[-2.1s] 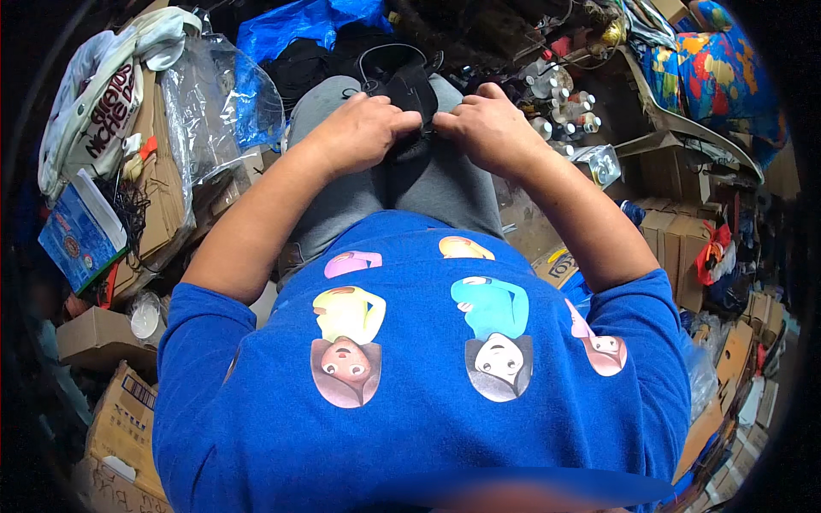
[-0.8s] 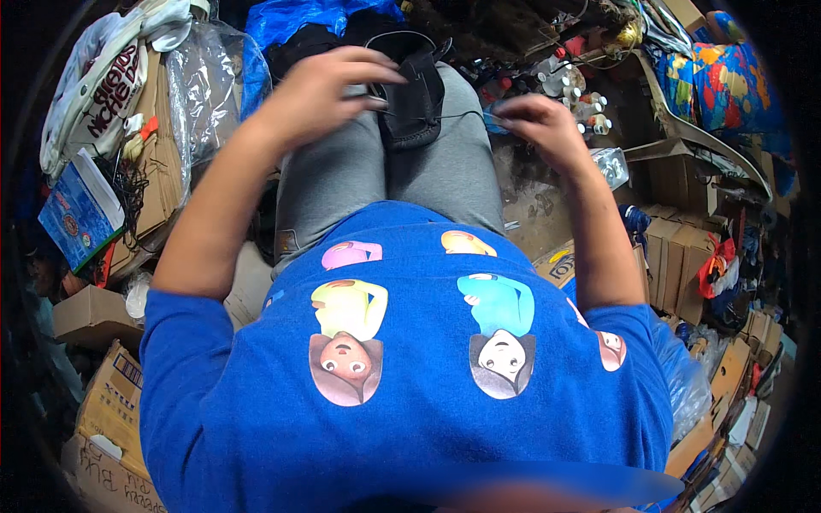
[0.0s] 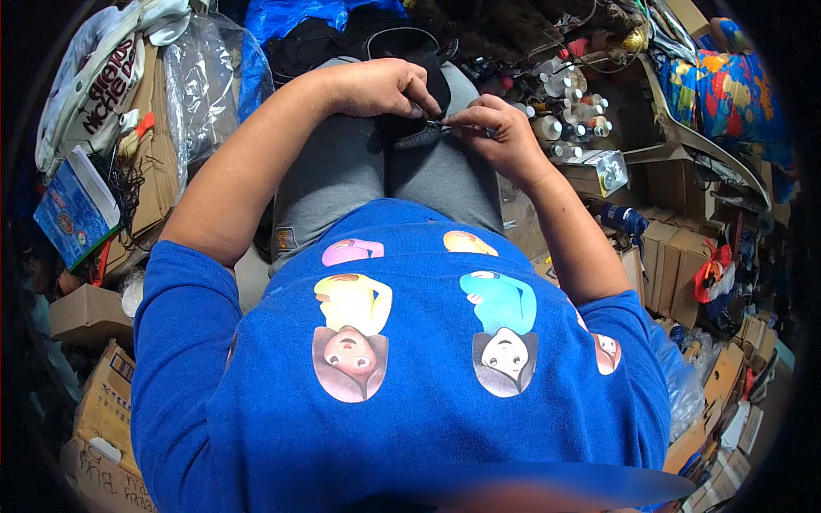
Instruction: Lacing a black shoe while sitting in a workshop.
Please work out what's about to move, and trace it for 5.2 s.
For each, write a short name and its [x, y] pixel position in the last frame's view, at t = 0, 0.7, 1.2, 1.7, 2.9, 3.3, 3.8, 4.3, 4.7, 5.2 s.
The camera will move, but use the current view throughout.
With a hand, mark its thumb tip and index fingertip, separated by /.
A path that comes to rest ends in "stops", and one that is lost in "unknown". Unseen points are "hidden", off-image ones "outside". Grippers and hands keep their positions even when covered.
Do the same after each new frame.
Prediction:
black shoelace: [443, 123] [435, 123] [439, 124] [438, 127] [459, 117] [445, 123] [441, 117] [442, 119] [444, 119] [429, 121]
left hand: [418, 119]/[437, 114] [416, 115]/[432, 97] [332, 159]/[334, 146] [272, 25]/[263, 63] [419, 102]/[436, 92] [415, 106]/[438, 92] [420, 111]/[437, 93] [421, 111]/[436, 93] [423, 110]/[437, 92] [364, 109]/[397, 92]
right hand: [461, 136]/[450, 123] [462, 128]/[451, 123] [621, 119]/[601, 130] [507, 177]/[522, 185] [493, 139]/[490, 127] [486, 130]/[467, 114] [473, 123]/[454, 114] [471, 124]/[455, 114] [474, 124]/[456, 116] [470, 146]/[448, 124]

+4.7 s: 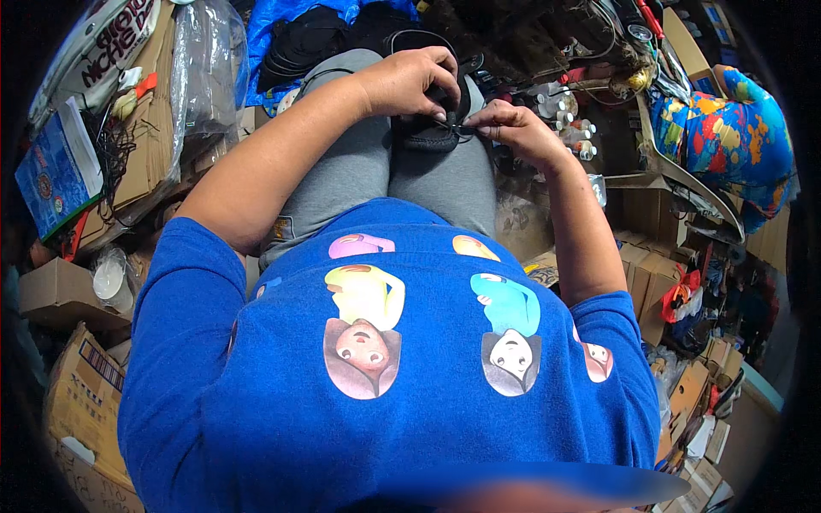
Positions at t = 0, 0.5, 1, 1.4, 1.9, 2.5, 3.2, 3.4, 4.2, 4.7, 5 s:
left hand: [435, 115]/[453, 100] [382, 105]/[419, 94] [406, 128]/[426, 123] [395, 121]/[416, 119] [401, 125]/[419, 121] [417, 130]/[422, 113] [412, 121]/[408, 116] [419, 123]/[420, 114] [409, 124]/[419, 121] [378, 97]/[379, 94] [371, 152]/[368, 146]
right hand: [481, 135]/[465, 125] [476, 156]/[460, 133] [478, 148]/[459, 133] [488, 139]/[460, 126] [476, 141]/[457, 127] [466, 136]/[458, 117] [479, 125]/[486, 128] [474, 151]/[477, 134] [473, 129]/[463, 123] [544, 83]/[526, 80] [485, 148]/[489, 143]

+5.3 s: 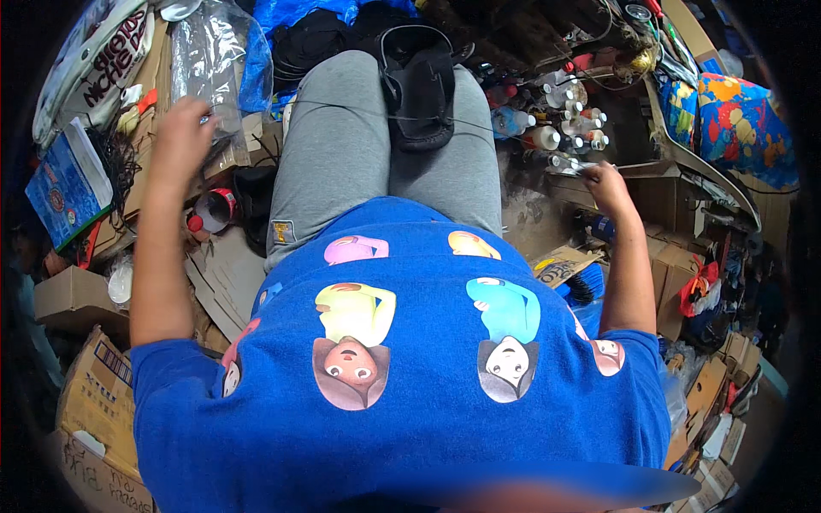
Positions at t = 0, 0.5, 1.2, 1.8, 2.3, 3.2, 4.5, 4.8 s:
black shoelace: [434, 119] [457, 118] [444, 122] [459, 129] [452, 121] [440, 109] [460, 117] [460, 134]
left hand: [223, 114]/[218, 101] [434, 115]/[437, 99] [425, 121]/[444, 113] [404, 140]/[412, 108] [349, 13]/[347, 50] [396, 52]/[361, 48] [450, 106]/[460, 94] [454, 118]/[454, 105]
right hand: [581, 177]/[580, 168] [480, 117]/[471, 107] [466, 133]/[456, 135] [486, 133]/[489, 145] [496, 149]/[509, 157] [443, 100]/[453, 62] [457, 122]/[472, 106] [463, 146]/[476, 146]

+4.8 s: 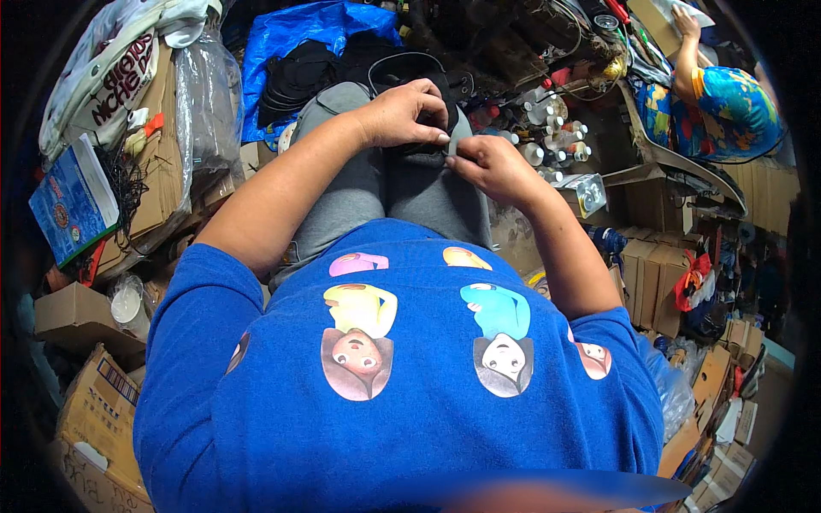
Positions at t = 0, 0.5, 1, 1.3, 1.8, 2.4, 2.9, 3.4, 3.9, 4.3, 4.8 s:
black shoelace: [446, 154] [451, 147] [445, 146] [445, 143] [444, 143] [434, 144] [419, 142] [427, 144] stops
left hand: [440, 140]/[440, 127] [432, 128]/[440, 123] [433, 128]/[440, 123] [433, 136]/[444, 129] [427, 140]/[444, 127] [418, 138]/[439, 124] [365, 150]/[391, 134] [391, 142]/[410, 135] [399, 145]/[414, 139] [398, 147]/[413, 142] [388, 152]/[407, 144]
right hand: [450, 165]/[463, 164] [471, 150]/[466, 142] [468, 145]/[461, 134] [473, 149]/[462, 138] [466, 149]/[456, 141] [447, 151]/[442, 143] [458, 169]/[438, 147] [478, 153]/[446, 139] [465, 152]/[442, 141] [460, 159]/[443, 142] [461, 161]/[443, 144]

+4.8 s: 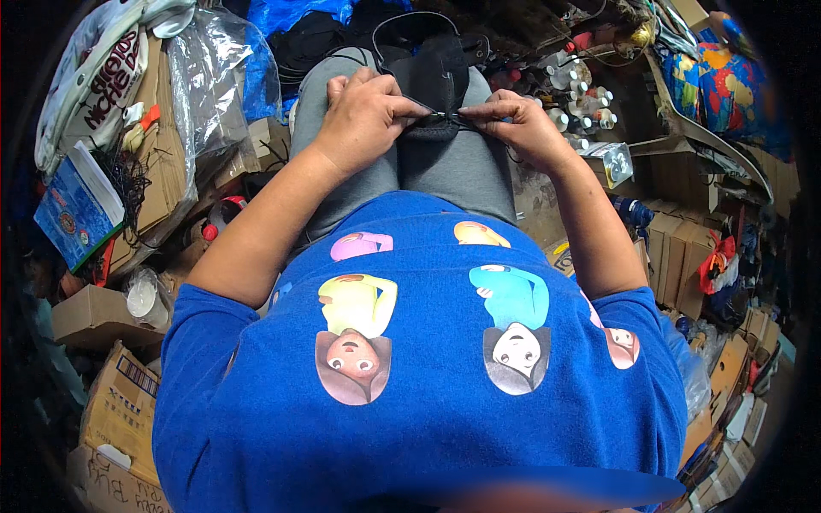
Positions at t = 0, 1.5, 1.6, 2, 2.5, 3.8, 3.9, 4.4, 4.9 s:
left hand: [402, 121]/[423, 112] [416, 105]/[427, 100] [417, 107]/[428, 100] [409, 117]/[420, 110] [402, 110]/[419, 103] [409, 114]/[425, 108] [409, 115]/[425, 110] [406, 114]/[425, 111] [426, 117]/[422, 105]

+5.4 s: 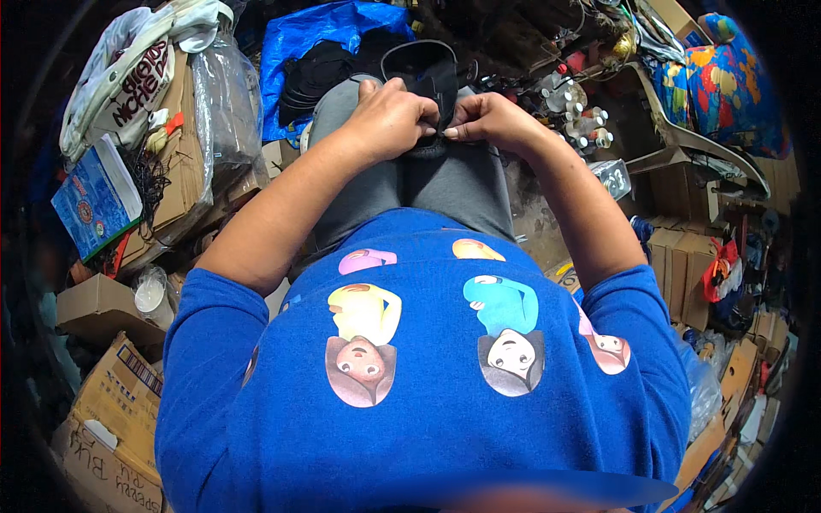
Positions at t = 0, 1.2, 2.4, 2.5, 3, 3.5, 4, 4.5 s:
black shoelace: [440, 132] [436, 134] [461, 132] [459, 126] [445, 133] [440, 130] [439, 135] [467, 129]
left hand: [424, 132]/[424, 125] [385, 139]/[402, 132] [431, 127]/[443, 103] [440, 122]/[448, 99] [428, 132]/[444, 125] [421, 123]/[433, 111] [422, 113]/[431, 83] [381, 127]/[386, 106]
right hand: [448, 139]/[459, 136] [473, 131]/[471, 128] [485, 124]/[478, 113] [475, 118]/[471, 109] [467, 142]/[456, 131] [457, 139]/[453, 137] [448, 139]/[444, 132] [531, 135]/[517, 127]

